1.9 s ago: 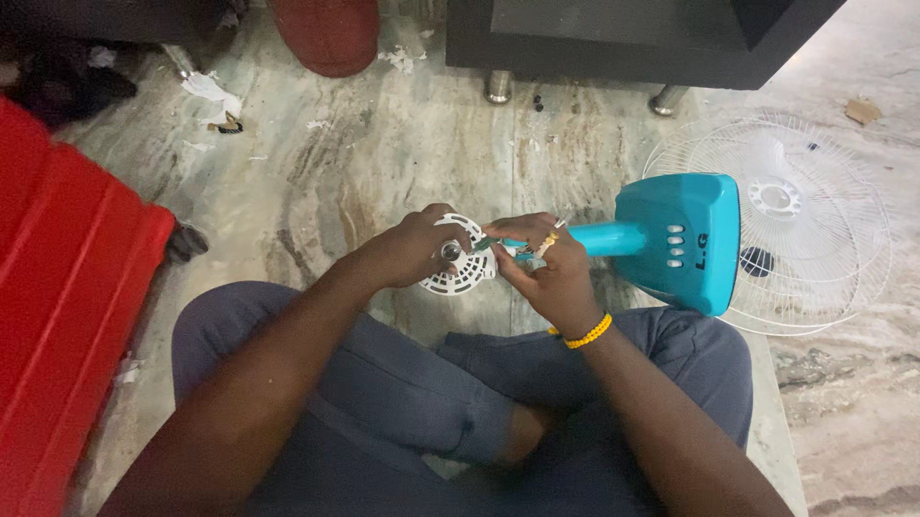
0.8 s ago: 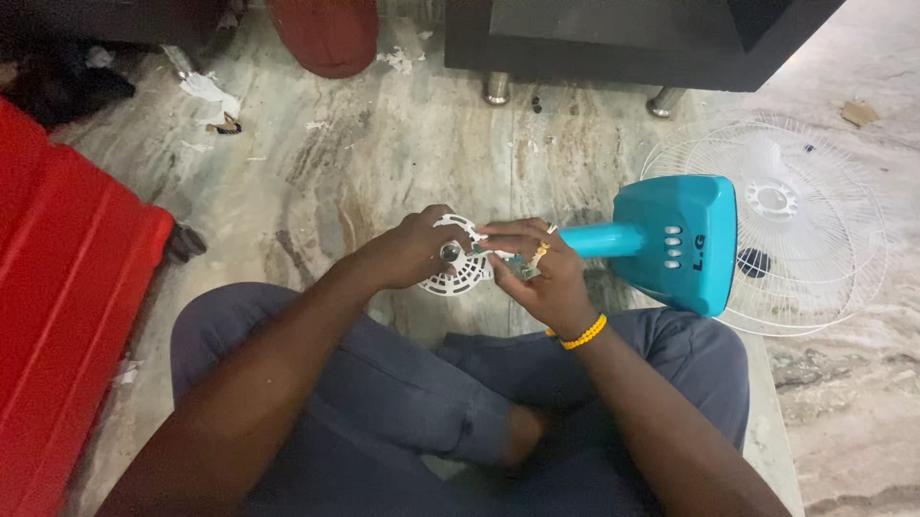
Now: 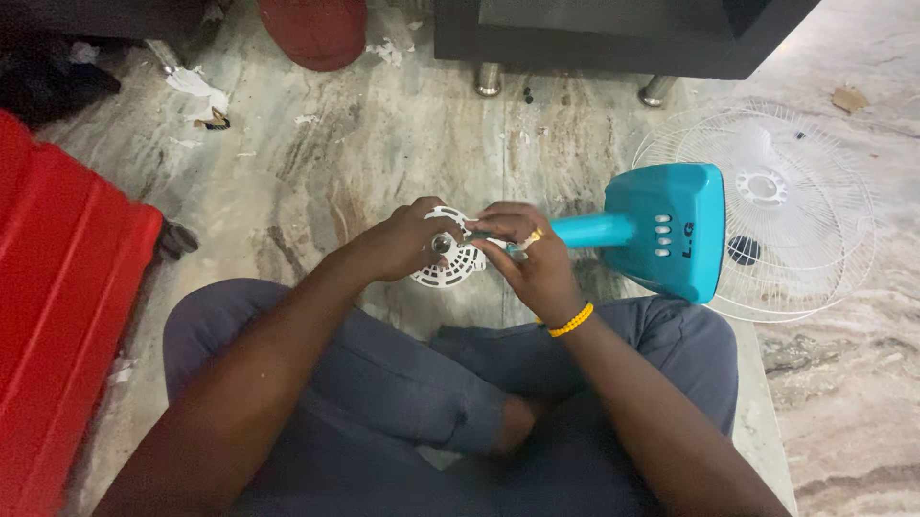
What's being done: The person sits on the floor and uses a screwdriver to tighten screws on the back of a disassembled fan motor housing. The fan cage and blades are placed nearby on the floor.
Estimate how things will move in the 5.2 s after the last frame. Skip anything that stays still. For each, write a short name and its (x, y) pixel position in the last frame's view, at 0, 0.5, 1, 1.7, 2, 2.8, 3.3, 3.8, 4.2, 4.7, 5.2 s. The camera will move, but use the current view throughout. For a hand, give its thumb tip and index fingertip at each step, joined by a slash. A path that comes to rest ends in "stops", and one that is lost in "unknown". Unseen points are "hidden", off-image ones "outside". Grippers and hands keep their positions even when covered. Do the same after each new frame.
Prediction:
teal table fan body with white motor housing: (586, 231) (587, 231) (586, 231) (587, 235) (586, 233) (577, 233) (575, 218) stops
small green-handled screwdriver: (480, 236) (469, 238) (470, 233) (460, 232) (465, 238) (469, 223) (471, 202) (468, 207) (462, 214) (460, 211) (469, 211)
left hand: (443, 270)/(459, 240) (446, 266)/(458, 232) (447, 268)/(462, 237) (452, 255)/(457, 214) (453, 251)/(460, 218) (444, 235)/(444, 192) (438, 232)/(443, 205) stops
right hand: (474, 248)/(476, 225) (468, 261)/(467, 243) (472, 248)/(475, 232) (448, 240)/(449, 223) (448, 242)/(455, 223) (457, 230)/(460, 214) (459, 215)/(472, 190) (457, 218)/(463, 197) (449, 223)/(456, 208) (448, 223)/(459, 200) (458, 218)/(467, 194)

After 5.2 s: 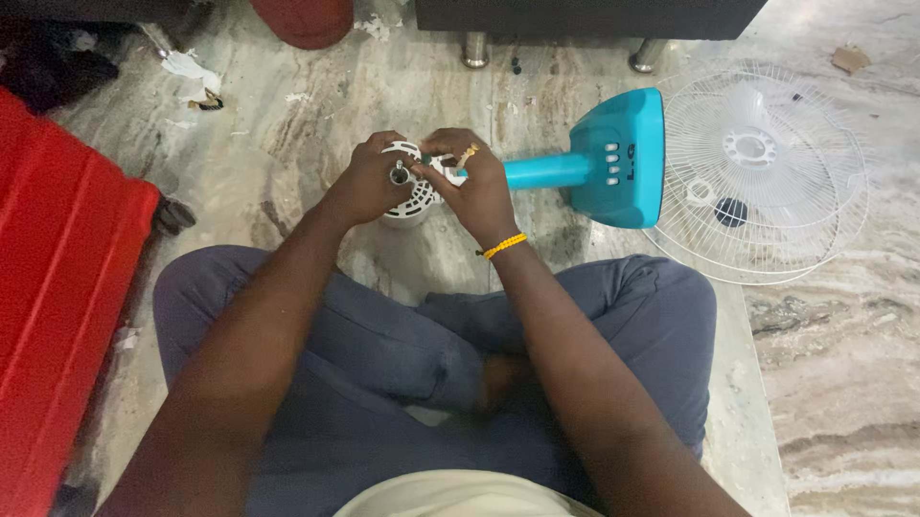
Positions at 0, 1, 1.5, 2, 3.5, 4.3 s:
small green-handled screwdriver: (430, 161) (450, 170) hidden hidden (467, 169) (481, 172)
left hand: (411, 193)/(416, 167) (417, 184)/(416, 175) (416, 181)/(410, 170) (414, 179)/(406, 169) (414, 181)/(402, 149) (402, 166)/(389, 129)
right hand: (419, 168)/(426, 144) (440, 180)/(431, 163) (420, 186)/(424, 170) (422, 184)/(426, 175) (458, 115)/(454, 107) (464, 116)/(461, 110)

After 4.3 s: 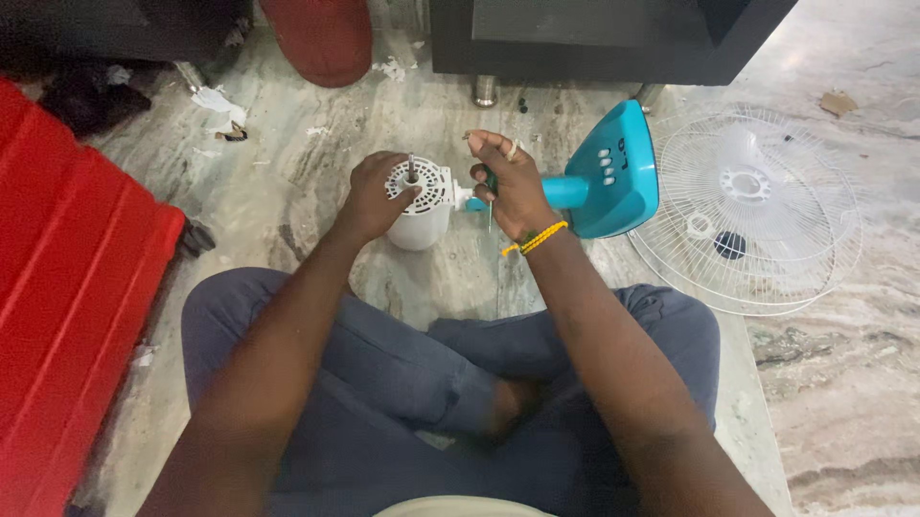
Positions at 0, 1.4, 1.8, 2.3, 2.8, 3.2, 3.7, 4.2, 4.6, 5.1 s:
left hand: (416, 189)/(405, 155) (476, 263)/(473, 264) (473, 269)/(472, 273) (471, 271)/(462, 269) (483, 262)/(478, 262) (482, 258)/(481, 257) (482, 253)/(483, 250) (476, 248)/(481, 249) (445, 175)/(450, 167) (420, 185)/(421, 160)
right hand: (476, 143)/(473, 138) (481, 254)/(479, 255) (487, 262)/(485, 261) (492, 252)/(489, 251) (489, 255)/(493, 248) (490, 250)/(494, 246) (491, 247)/(494, 242) (495, 238)/(497, 236) (498, 215)/(497, 216) (508, 187)/(508, 203)

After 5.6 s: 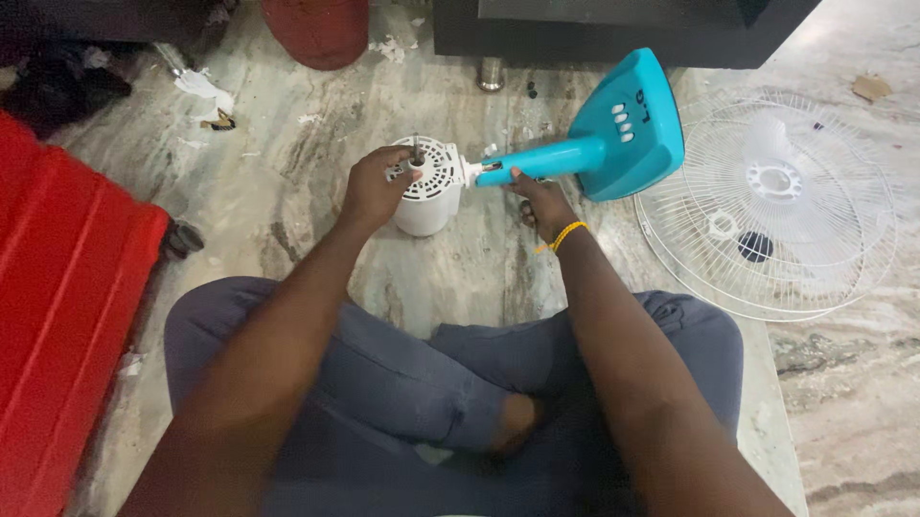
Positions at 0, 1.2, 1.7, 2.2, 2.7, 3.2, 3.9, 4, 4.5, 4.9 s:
small green-handled screwdriver: hidden (473, 174) (465, 174) (458, 188) (457, 189) (459, 187) (459, 188) (459, 188) (447, 190) (446, 186)
left hand: (417, 176)/(413, 154) (420, 206)/(419, 184) (423, 207)/(421, 182) stops
right hand: (515, 173)/(512, 185) (461, 180)/(464, 165) (468, 170)/(467, 159) (445, 196)/(450, 184) (441, 200)/(445, 187) (442, 198)/(448, 183) (441, 198)/(447, 182) (440, 199)/(449, 181) (432, 201)/(438, 172) (431, 199)/(439, 166)

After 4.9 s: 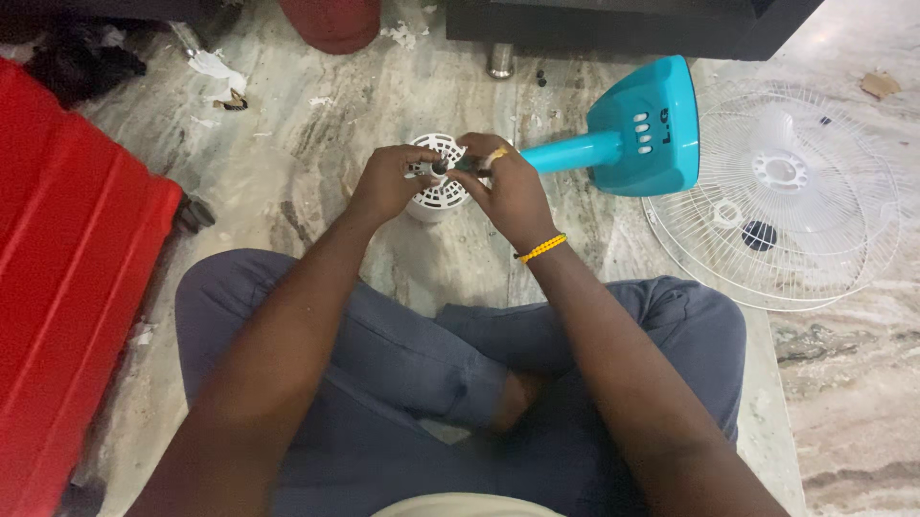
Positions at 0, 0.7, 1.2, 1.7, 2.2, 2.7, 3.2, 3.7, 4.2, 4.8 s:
small green-handled screwdriver: (464, 164) (476, 166) (475, 168) (473, 166) (474, 161) (463, 167) (468, 165) (460, 167) (459, 166) (446, 167)
right hand: (448, 176)/(458, 143) (457, 176)/(464, 161) (458, 176)/(468, 160) (458, 174)/(470, 158) (466, 166)/(477, 152) (446, 174)/(463, 159) (450, 172)/(463, 160) (452, 178)/(446, 159) (447, 175)/(455, 147) (447, 178)/(453, 165)

